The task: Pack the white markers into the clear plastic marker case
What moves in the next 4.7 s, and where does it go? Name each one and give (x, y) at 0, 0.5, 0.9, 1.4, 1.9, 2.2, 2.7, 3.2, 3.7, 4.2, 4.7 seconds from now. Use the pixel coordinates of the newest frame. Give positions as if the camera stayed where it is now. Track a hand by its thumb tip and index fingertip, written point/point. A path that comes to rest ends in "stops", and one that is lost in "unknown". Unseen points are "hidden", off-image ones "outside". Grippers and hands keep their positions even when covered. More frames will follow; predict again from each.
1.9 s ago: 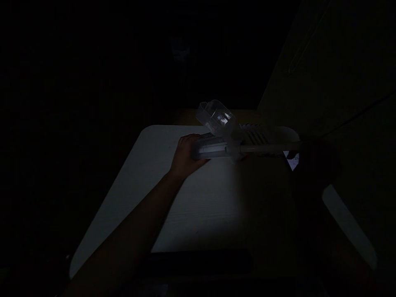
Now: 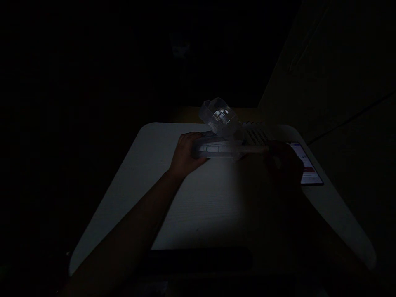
white marker: (235, 149) (233, 150) (227, 151) (223, 152) (220, 152) stops
right hand: (266, 153)/(264, 143) (264, 153)/(260, 145) (258, 155)/(251, 146) (254, 157)/(247, 146) (250, 159)/(243, 147) (244, 162)/(238, 145) (249, 156)/(247, 141) (248, 159)/(246, 153) (244, 154)/(246, 153) (244, 154)/(242, 151) (244, 155)/(247, 154)

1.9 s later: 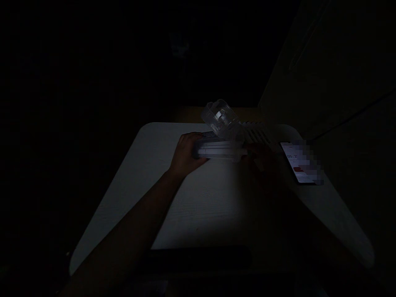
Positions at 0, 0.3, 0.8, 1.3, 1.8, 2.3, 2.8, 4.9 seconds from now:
right hand: (249, 159)/(242, 147) (243, 162)/(237, 145) (248, 156)/(247, 141) (247, 159)/(245, 153) (243, 154)/(246, 153) (243, 154)/(242, 151) (244, 155)/(247, 154) (304, 144)/(296, 139)

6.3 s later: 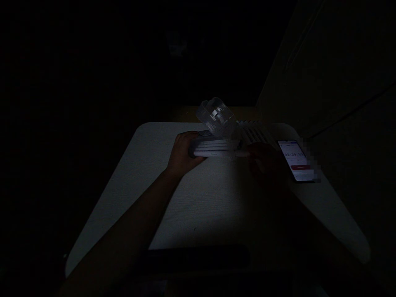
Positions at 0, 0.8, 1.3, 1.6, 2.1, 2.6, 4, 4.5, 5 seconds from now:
white marker: (222, 153) (216, 154) stops
white marker: hidden hidden hidden hidden hidden hidden (262, 143) (265, 129) (264, 137)
right hand: (251, 157)/(244, 149) (245, 163)/(238, 148) (238, 169)/(231, 148) (247, 154)/(248, 134) (247, 155)/(247, 146) (248, 154)/(247, 151) (268, 145)/(266, 140) (296, 136)/(289, 134) (300, 138)/(288, 137)

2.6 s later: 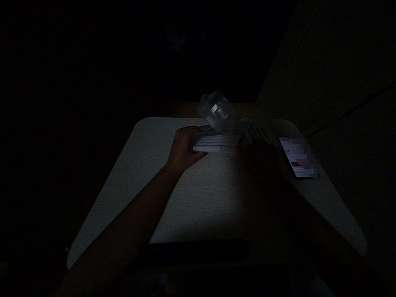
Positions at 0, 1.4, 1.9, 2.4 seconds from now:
white marker: hidden (263, 139) (266, 125) (266, 132)
right hand: (248, 150)/(248, 147) (269, 141)/(267, 136) (298, 131)/(291, 129) (302, 133)/(289, 133)

